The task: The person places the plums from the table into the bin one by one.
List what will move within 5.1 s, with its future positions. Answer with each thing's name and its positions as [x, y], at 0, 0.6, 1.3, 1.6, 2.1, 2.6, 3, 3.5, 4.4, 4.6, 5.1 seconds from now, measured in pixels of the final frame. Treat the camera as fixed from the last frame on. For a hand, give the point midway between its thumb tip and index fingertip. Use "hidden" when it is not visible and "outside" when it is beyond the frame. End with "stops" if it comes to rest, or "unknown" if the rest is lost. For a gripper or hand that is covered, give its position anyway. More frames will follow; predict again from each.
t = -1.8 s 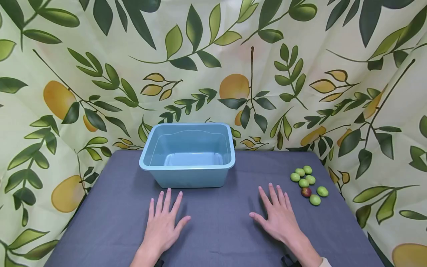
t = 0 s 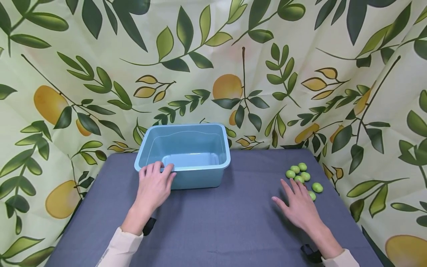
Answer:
light blue plastic bin: [184, 156] [184, 156] [187, 159] [189, 161] [194, 167] [201, 174] [206, 176] [210, 178] stops
green plum: [312, 196] [312, 196] [312, 196] [312, 196] [311, 197] [310, 198] [306, 195] [299, 191] [292, 182] [291, 180] [289, 174]
left hand: [174, 172] [175, 174] [177, 178] [179, 181] [186, 189] [193, 197] [198, 201] [194, 195] [165, 169] [165, 169] [167, 174]
right hand: [282, 190] [291, 189] [307, 190] [309, 192] [311, 196] [311, 198] [308, 195] [300, 191] [294, 181] [293, 180] [290, 174]

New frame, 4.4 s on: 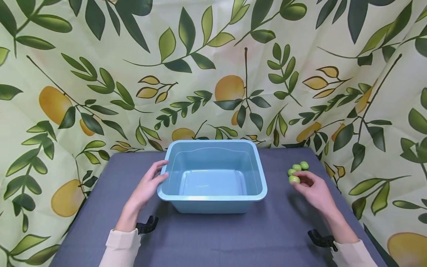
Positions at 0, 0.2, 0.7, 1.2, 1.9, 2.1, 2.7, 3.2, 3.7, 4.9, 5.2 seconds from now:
light blue plastic bin: [212, 177] [212, 177] [214, 179] [219, 182] [223, 186] [223, 187] [224, 189] stops
green plum: [294, 180] [293, 179] [291, 173] [281, 165] [265, 157] [261, 154] [236, 151] [218, 156] [208, 171] [219, 193] [219, 193]
left hand: [168, 168] [168, 168] [169, 173] [173, 179] [176, 184] [177, 184] [177, 186] stops
right hand: [296, 179] [295, 178] [292, 173] [282, 165] [266, 157] [262, 154] [238, 153] [219, 159] [208, 175] [207, 188] [207, 183]

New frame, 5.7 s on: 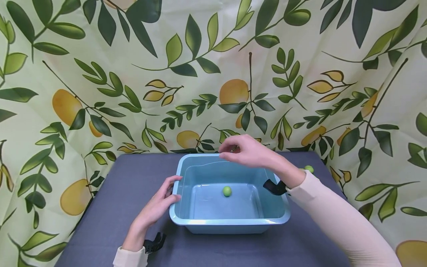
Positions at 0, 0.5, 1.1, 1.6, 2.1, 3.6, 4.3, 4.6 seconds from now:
dark red plum: [308, 191] [308, 191] [308, 191] [308, 191] hidden [304, 177] [296, 162] [289, 158]
right hand: [222, 156] [265, 158] [295, 165] [309, 180] [311, 189] [306, 177] [298, 162] [292, 158]

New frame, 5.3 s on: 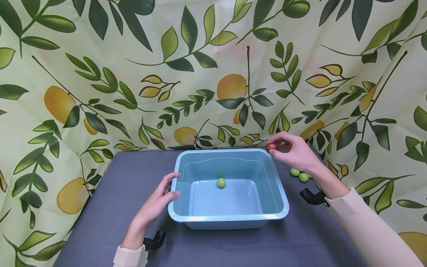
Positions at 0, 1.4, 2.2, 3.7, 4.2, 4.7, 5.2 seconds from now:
dark red plum: [272, 148] [230, 149] [216, 167] [213, 193] [219, 194] stops
right hand: [273, 148] [229, 153] [219, 172] [213, 197] [212, 190] [218, 174] [237, 160]

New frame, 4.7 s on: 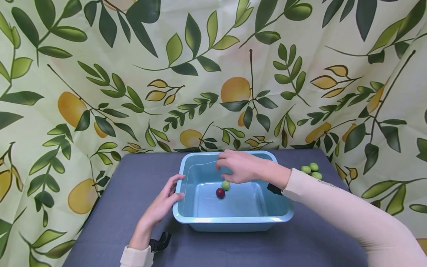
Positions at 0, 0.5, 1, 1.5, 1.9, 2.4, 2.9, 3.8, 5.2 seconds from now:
right hand: [222, 176] [240, 161] [260, 158] [282, 156] [298, 153] [315, 161] [327, 170] [334, 183] [329, 180]

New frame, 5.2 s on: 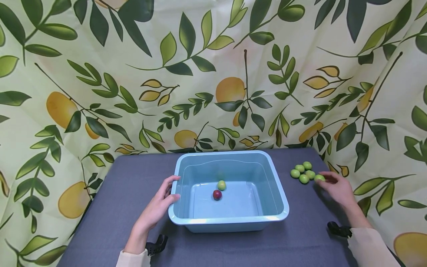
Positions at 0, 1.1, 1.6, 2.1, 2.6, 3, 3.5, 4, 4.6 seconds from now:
green plum: [320, 179] [307, 169] [303, 160] [293, 153] [284, 151] [276, 150] [265, 148] [250, 146] [232, 152]
right hand: [322, 178] [310, 167] [305, 158] [295, 153] [286, 150] [278, 149] [266, 148] [250, 148] [232, 154]

